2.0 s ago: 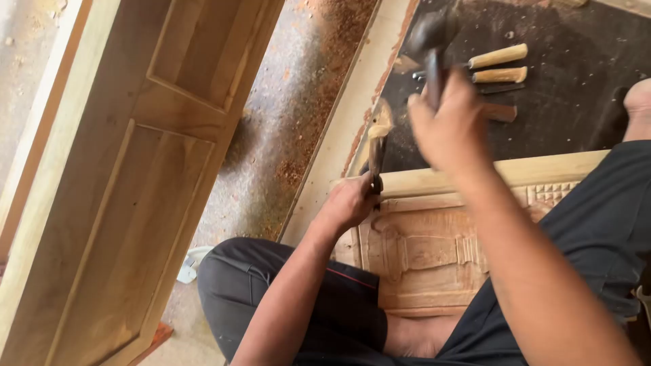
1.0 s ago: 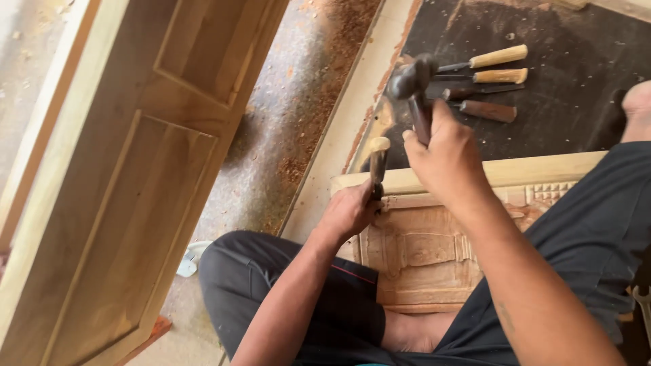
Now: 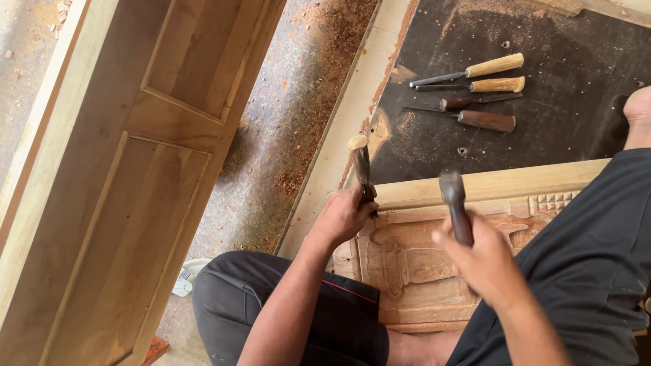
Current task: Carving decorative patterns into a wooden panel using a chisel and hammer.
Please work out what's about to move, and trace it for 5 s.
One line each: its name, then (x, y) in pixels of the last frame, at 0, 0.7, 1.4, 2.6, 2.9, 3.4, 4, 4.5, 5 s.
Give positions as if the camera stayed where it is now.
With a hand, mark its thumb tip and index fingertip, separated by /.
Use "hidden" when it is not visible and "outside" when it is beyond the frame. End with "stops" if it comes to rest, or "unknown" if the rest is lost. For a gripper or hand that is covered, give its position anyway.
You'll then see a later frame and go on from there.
ball-peen hammer with dark wooden handle: (459, 216) (416, 83) (416, 103) (393, 125) (392, 153) (433, 98) (399, 158) (486, 239) (508, 267)
dark-handled chisel with pale mushroomed end: (364, 177) (373, 177) (373, 179) (374, 184) (373, 184) (375, 185) (378, 194) (316, 172) (327, 199)
left hand: (373, 204)/(368, 194) (378, 207)/(369, 198) (377, 205)/(371, 195) (377, 212)/(372, 201) (377, 212)/(374, 202) (377, 211)/(373, 199) (381, 222)/(378, 207) (345, 194)/(338, 184) (353, 223)/(345, 214)
right hand: (437, 236)/(447, 238) (404, 116)/(420, 104) (408, 136)/(423, 130) (404, 154)/(410, 137) (410, 173)/(413, 161) (414, 127)/(430, 124) (406, 179)/(415, 171) (462, 248)/(486, 245) outside

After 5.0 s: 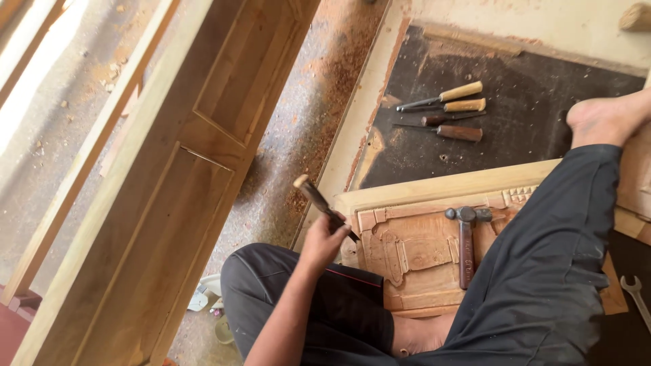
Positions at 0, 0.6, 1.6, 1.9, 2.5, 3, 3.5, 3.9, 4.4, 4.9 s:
dark-handled chisel with pale mushroomed end: (325, 208) (336, 212) (333, 210) (336, 220) (389, 257) (401, 237) (353, 194) (338, 194) (373, 193) (373, 189)
left hand: (348, 227)/(341, 221) (357, 231)/(348, 224) (356, 225)/(353, 214) (358, 235)/(357, 228) (397, 265)/(397, 271) (407, 244)/(406, 249) (358, 204)/(364, 203) (356, 212)/(354, 208) (376, 216)/(375, 205) (376, 212)/(377, 202)
right hand: (553, 346)/(564, 310) outside outside outside outside outside (541, 266)/(552, 263) (449, 281)/(455, 269) (443, 269)/(468, 253) (441, 270)/(470, 256)

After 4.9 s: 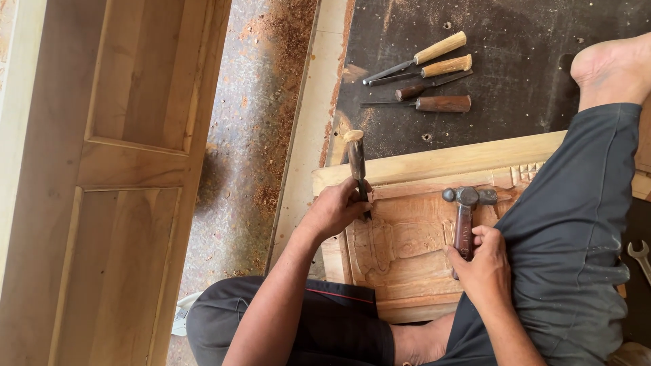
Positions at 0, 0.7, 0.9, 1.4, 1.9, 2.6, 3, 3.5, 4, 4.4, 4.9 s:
ball-peen hammer with dark wooden handle: (464, 224) (448, 168) (415, 148) (414, 149) (373, 138) (430, 171) (475, 219) stops
dark-handled chisel with pale mushroomed end: (360, 176) (362, 178) (360, 179) (357, 177) (360, 180) (350, 169) (347, 171) (347, 175) (351, 178) (362, 182) (361, 181)
left hand: (367, 204)/(367, 190) (369, 208)/(368, 200) (368, 209)/(366, 200) (368, 208)/(367, 198) (368, 211)/(365, 201) (368, 199)/(365, 191) (365, 201)/(363, 193) (367, 219)/(368, 202) (370, 219)/(372, 204) (372, 211)/(371, 200) (370, 209)/(370, 198)
right hand: (448, 250)/(479, 231) (430, 187)/(441, 184) (408, 170)/(417, 156) (405, 170)/(414, 159) (393, 163)/(397, 145) (415, 190)/(442, 191) (458, 229)/(487, 217) (448, 229)/(487, 212) stops

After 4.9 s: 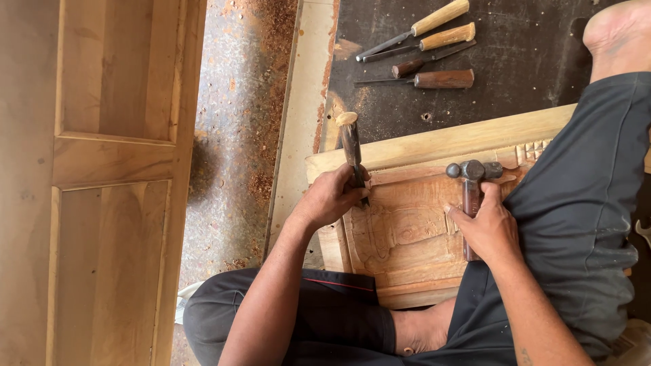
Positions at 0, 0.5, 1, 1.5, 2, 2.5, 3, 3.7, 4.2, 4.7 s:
ball-peen hammer with dark wooden handle: (472, 198) (472, 198) (470, 197) (471, 203) (471, 213) (471, 213) (474, 203) (395, 207) (410, 174) (423, 189)
dark-handled chisel with pale mushroomed end: (355, 161) (347, 153) (333, 151) (240, 209) (249, 246) (358, 239) (365, 239) (370, 238) (371, 232) (371, 231)
left hand: (366, 189)/(365, 178) (364, 183)/(361, 171) (355, 182)/(352, 170) (275, 219)/(263, 211) (290, 262)/(274, 247) (369, 270)/(363, 252) (371, 269)/(366, 256) (373, 268)/(366, 254) (372, 261)/(366, 248) (372, 262)/(367, 250)
right hand: (446, 208)/(484, 185) (446, 207)/(484, 188) (445, 206)/(482, 184) (459, 227)/(482, 209) (345, 340)/(349, 321) (461, 240)/(483, 221) (460, 226)/(486, 206) (403, 227)/(407, 212) (396, 202)/(417, 194) (403, 212)/(433, 211)

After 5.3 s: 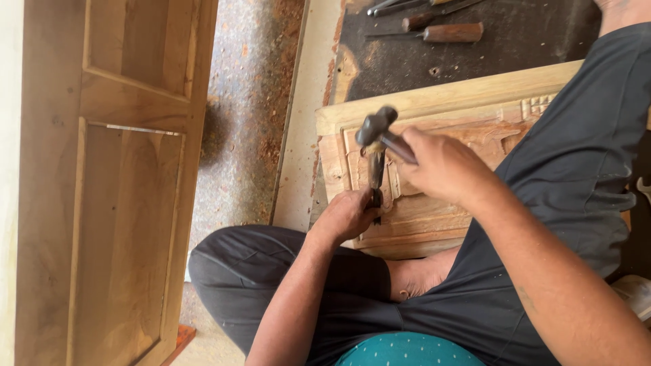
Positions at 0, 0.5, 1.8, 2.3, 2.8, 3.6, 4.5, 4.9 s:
ball-peen hammer with dark wooden handle: (398, 145) (404, 109) (438, 84) (385, 169) (387, 163) (390, 153) (429, 192) (396, 227)
dark-handled chisel with pale mushroomed end: (376, 183) (375, 183) (379, 191) (373, 196) (374, 208) (370, 202) (339, 199) (333, 198)
left hand: (378, 211)/(376, 199) (382, 212)/(375, 202) (382, 220)/(377, 209) (378, 226)/(376, 210) (378, 239)/(377, 220) (374, 236)/(371, 222) (360, 222)/(356, 211) (358, 223)/(351, 211)
right hand: (405, 166)/(412, 153) (397, 140)/(411, 133) (400, 130)/(415, 125) (401, 171)/(407, 165) (399, 183)/(407, 167) (391, 181)/(398, 169) (419, 214)/(437, 205) (382, 249)/(404, 237)

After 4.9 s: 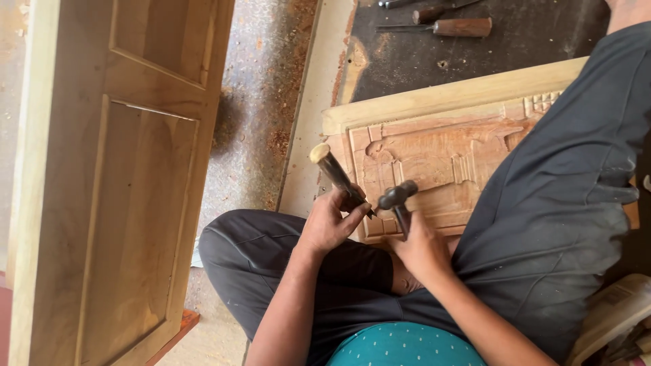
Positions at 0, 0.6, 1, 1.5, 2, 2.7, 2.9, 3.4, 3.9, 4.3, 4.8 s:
ball-peen hammer with dark wooden handle: (403, 216) (442, 193) (412, 134) (388, 163) (397, 162) (401, 169) (416, 137) (398, 177) (402, 187) (415, 179) (483, 156)
dark-handled chisel with pale mushroomed end: (344, 182) (376, 184) (379, 182) (383, 191) (383, 190) (383, 198) (383, 194) (383, 200) (387, 202) (373, 202) (295, 152)
left hand: (367, 207)/(361, 196) (384, 210)/(377, 198) (385, 208)/(379, 194) (385, 216)/(383, 203) (387, 219)/(384, 205) (385, 226)/(384, 207) (386, 223)/(382, 210) (383, 227)/(380, 212) (386, 229)/(381, 216) (382, 230)/(382, 219) (328, 168)/(321, 160)
right hand: (388, 237)/(410, 226) (424, 206)/(444, 205) (402, 160)/(416, 155) (399, 164)/(405, 154) (418, 182)/(419, 167) (414, 180)/(420, 167) (412, 160)/(433, 151) (419, 192)/(418, 179) (420, 197)/(421, 185) (424, 198)/(430, 188) (466, 174)/(490, 154)

